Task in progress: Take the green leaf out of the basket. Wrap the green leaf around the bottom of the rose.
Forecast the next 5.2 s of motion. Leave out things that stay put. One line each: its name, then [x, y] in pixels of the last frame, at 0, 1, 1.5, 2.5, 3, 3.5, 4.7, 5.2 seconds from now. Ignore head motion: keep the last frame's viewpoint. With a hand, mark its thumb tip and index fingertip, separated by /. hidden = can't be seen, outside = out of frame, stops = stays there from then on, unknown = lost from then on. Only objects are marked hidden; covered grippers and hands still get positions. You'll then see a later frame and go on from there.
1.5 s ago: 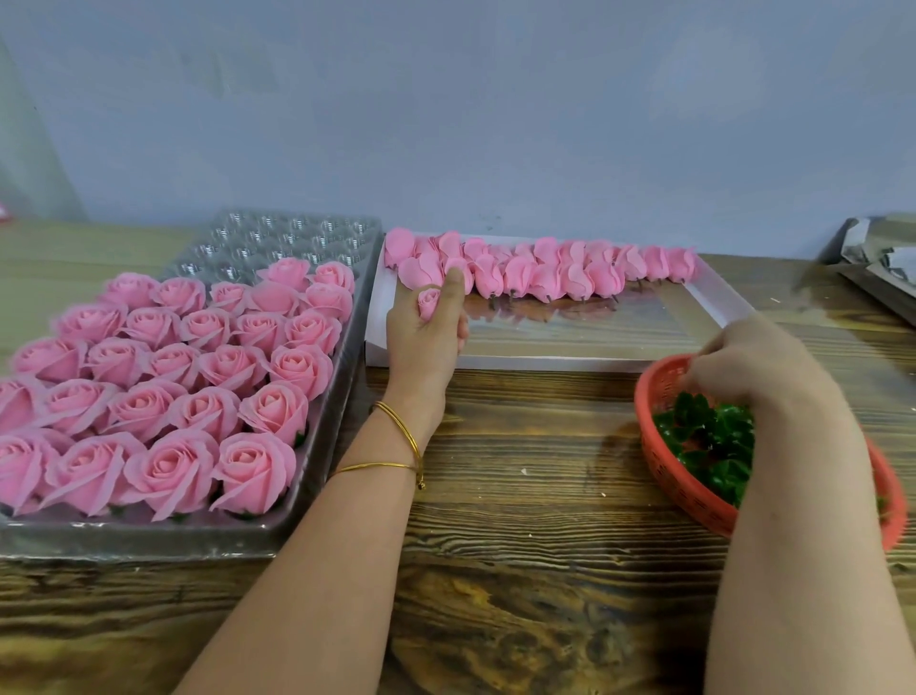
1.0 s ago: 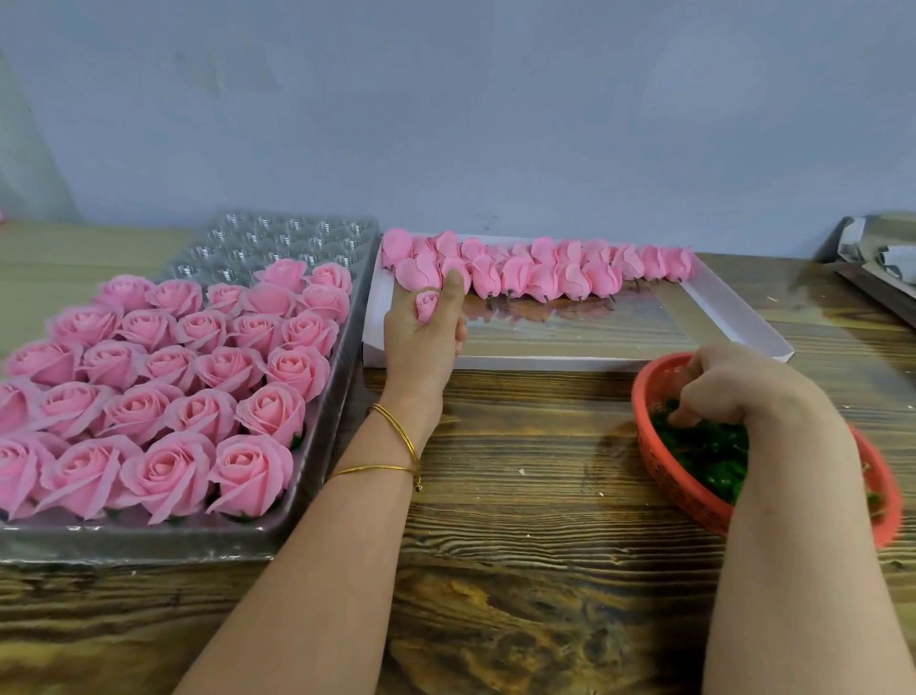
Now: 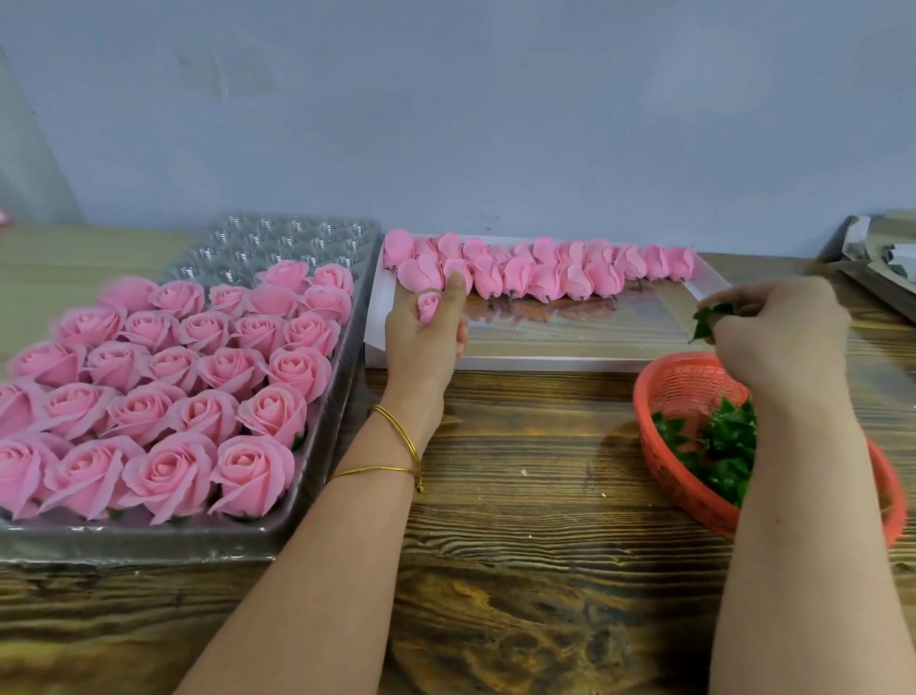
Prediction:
pink rose bud: [428, 305] [433, 305] [426, 305] [441, 314] stops
green leaf calyx: [710, 320] [492, 308] [489, 325] [466, 337] stops
left hand: [454, 270]/[455, 302] [462, 275]/[460, 306] [443, 270]/[458, 307] [434, 262]/[462, 308] [441, 263]/[478, 305] stops
right hand: [731, 331]/[702, 303] [491, 317]/[476, 323] [487, 340]/[480, 311] [455, 353]/[466, 322] [456, 351]/[466, 322] [456, 355]/[467, 324] [464, 356]/[475, 330] [473, 357]/[474, 329]

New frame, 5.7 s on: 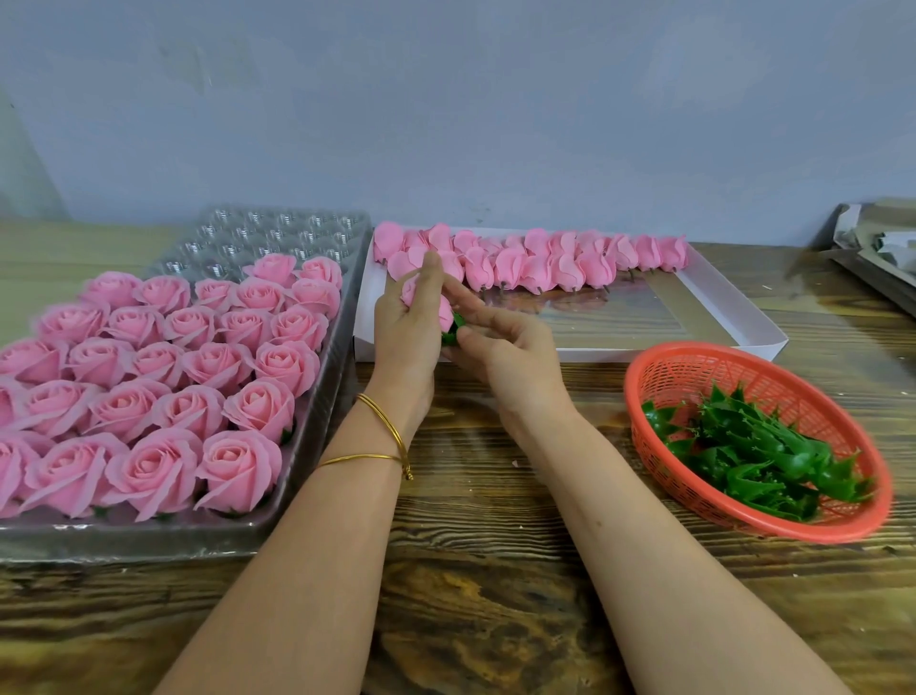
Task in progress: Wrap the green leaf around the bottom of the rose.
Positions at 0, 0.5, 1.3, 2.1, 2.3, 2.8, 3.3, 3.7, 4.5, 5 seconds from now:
left hand: [433, 250]/[472, 292] [437, 255]/[463, 290] [446, 264]/[458, 287] [445, 260]/[473, 307] [445, 258]/[479, 307] [447, 258]/[475, 309] [453, 257]/[477, 310] [450, 257]/[480, 302] [440, 256]/[471, 302] [447, 253]/[486, 289]
right hand: [459, 339]/[437, 301] [449, 337]/[438, 296] [458, 342]/[462, 328] [450, 346]/[457, 320] [450, 347]/[454, 320] [448, 346]/[457, 321] [442, 351]/[459, 322] [437, 352]/[455, 322] [456, 337]/[447, 324] [450, 342]/[451, 317]

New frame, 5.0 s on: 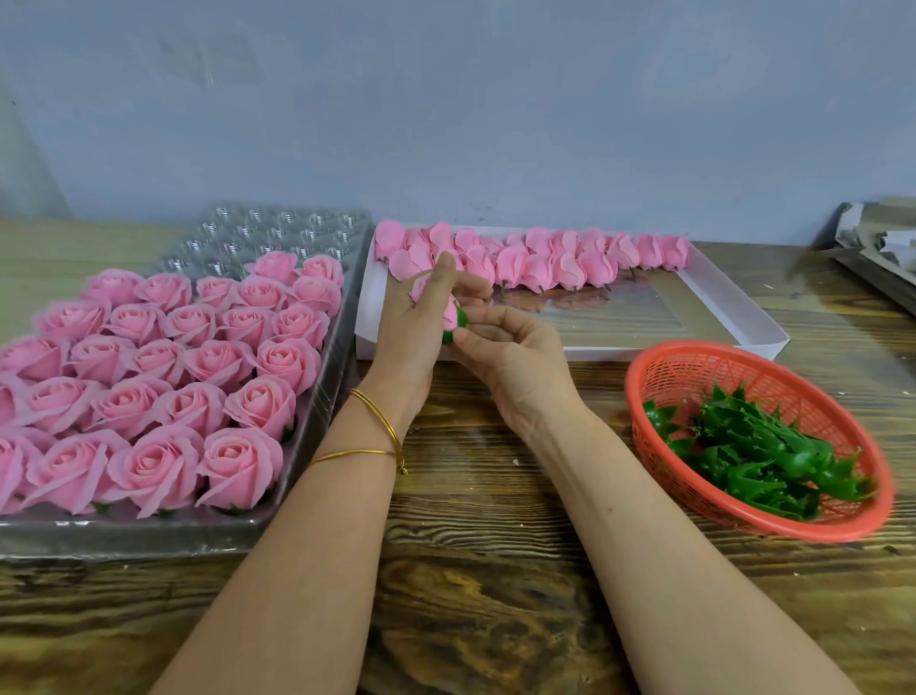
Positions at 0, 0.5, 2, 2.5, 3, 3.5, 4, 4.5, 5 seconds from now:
pink rose bud: [444, 308] [438, 305] [442, 308] [445, 307] [439, 309] [448, 309] [449, 305] [456, 293] [442, 297]
left hand: [449, 252]/[488, 287] [436, 252]/[463, 299] [448, 257]/[488, 278] [448, 257]/[485, 288] [436, 255]/[450, 302] [457, 257]/[495, 289] [470, 261]/[497, 287] [506, 308]/[502, 299] [500, 290]/[484, 294]
right hand: [451, 340]/[452, 315] [455, 324]/[442, 320] [450, 333]/[446, 318] [450, 338]/[448, 312] [451, 330]/[439, 317] [447, 335]/[443, 309] [450, 333]/[443, 313] [464, 335]/[449, 297] [452, 338]/[434, 312]

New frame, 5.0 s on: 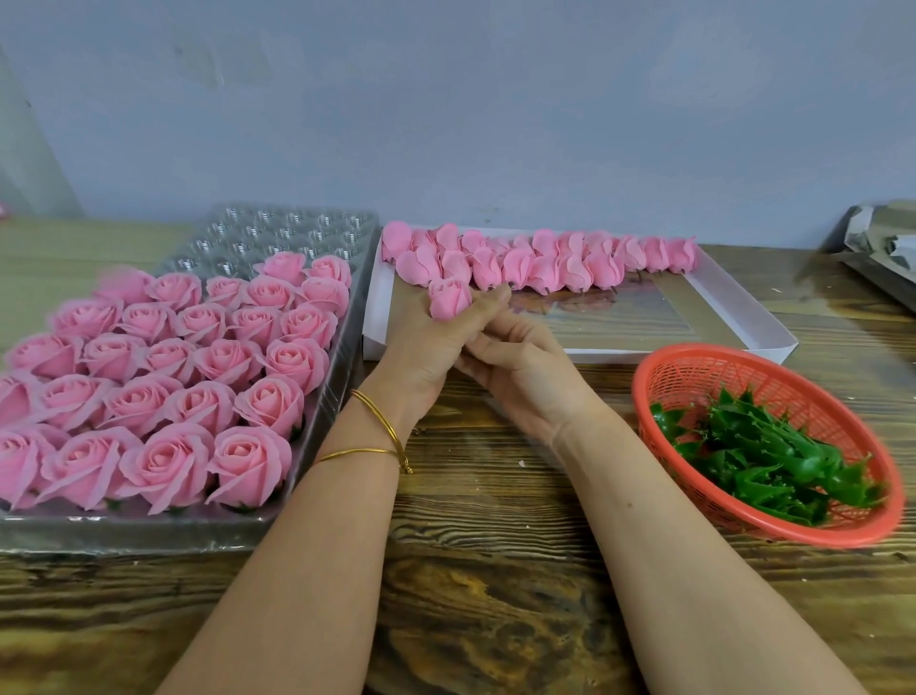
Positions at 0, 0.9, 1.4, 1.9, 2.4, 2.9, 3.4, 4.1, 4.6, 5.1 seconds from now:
pink rose bud: [449, 298] [478, 317] [481, 316] [448, 302] [464, 313] [495, 341] [483, 342] [482, 318] [474, 322] [471, 322]
left hand: [507, 291]/[491, 295] [507, 307]/[508, 321] unknown
right hand: [458, 340]/[441, 313] [510, 287]/[491, 287] [452, 282]/[460, 327] [418, 298]/[428, 309] [448, 300]/[438, 298] [471, 277]/[455, 315] [453, 318]/[442, 327] [461, 344]/[443, 312] [480, 278]/[462, 283] [472, 268]/[422, 297]

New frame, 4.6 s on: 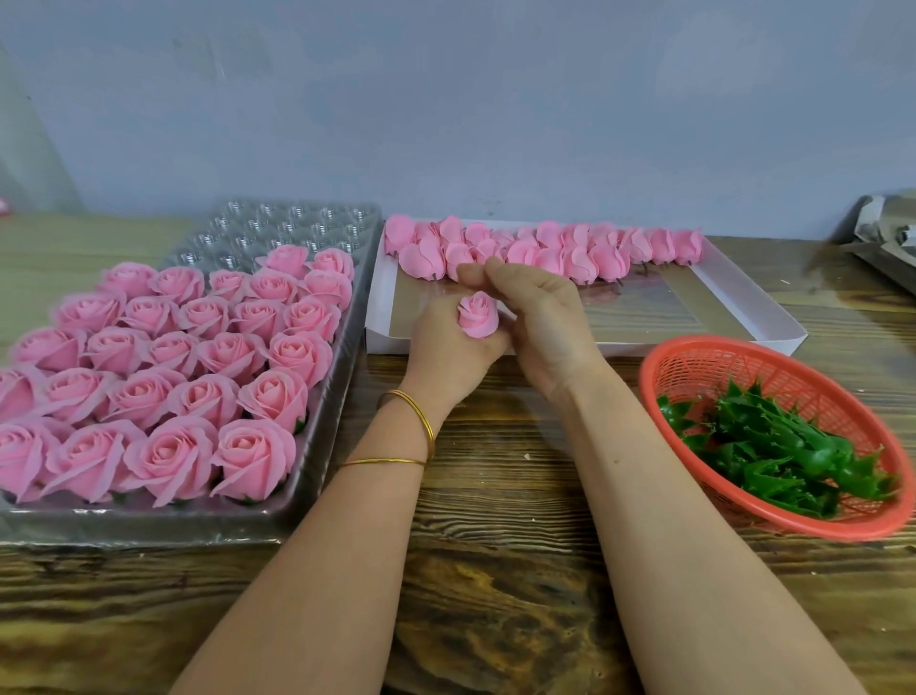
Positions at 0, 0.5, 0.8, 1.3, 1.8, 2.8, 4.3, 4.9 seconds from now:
left hand: [506, 326]/[512, 310] [510, 308]/[514, 307] [480, 303]/[491, 325] [476, 297]/[490, 320] [507, 313]/[502, 305] [510, 313]/[508, 305] [514, 343]/[512, 327] [526, 347]/[516, 332]
right hand: [484, 269]/[466, 275] [476, 259]/[426, 289] [458, 278]/[435, 292] [440, 304]/[434, 289] [481, 287]/[451, 278] [468, 305]/[454, 279] [476, 293]/[464, 295] [479, 292]/[476, 294]

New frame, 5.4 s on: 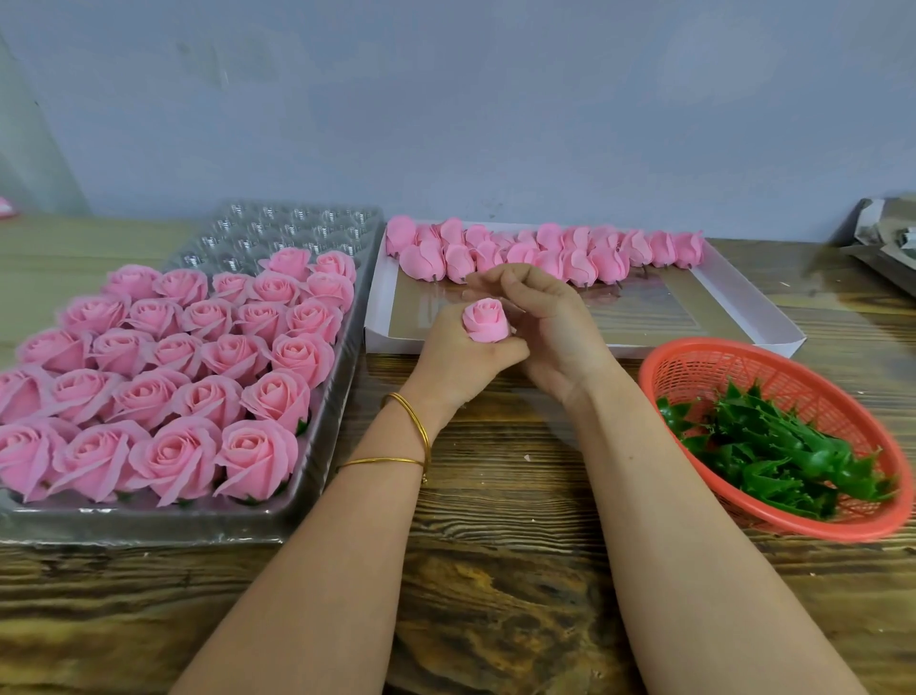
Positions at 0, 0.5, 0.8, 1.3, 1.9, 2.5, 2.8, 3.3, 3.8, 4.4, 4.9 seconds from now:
pink rose bud: [485, 320] [486, 321] [484, 318] [485, 320] [485, 322] [475, 322] [471, 325] [472, 308] [455, 300] [435, 290] [442, 290]
left hand: [521, 347]/[517, 341] [529, 349]/[524, 331] [526, 347]/[516, 328] [527, 349]/[518, 343] [523, 346]/[524, 331] [503, 326]/[507, 319] [498, 316]/[506, 308] [477, 310]/[491, 321] [491, 316]/[492, 309] [487, 290]/[474, 290] [501, 291]/[478, 289]
right hand: [494, 281]/[487, 281] [489, 284]/[463, 295] [486, 289]/[461, 296] [480, 302]/[455, 297] [488, 304]/[480, 296] [469, 301]/[467, 303] [460, 313]/[463, 312] [438, 315]/[450, 303] [429, 325]/[450, 289] [479, 319]/[448, 289] [462, 327]/[440, 304]

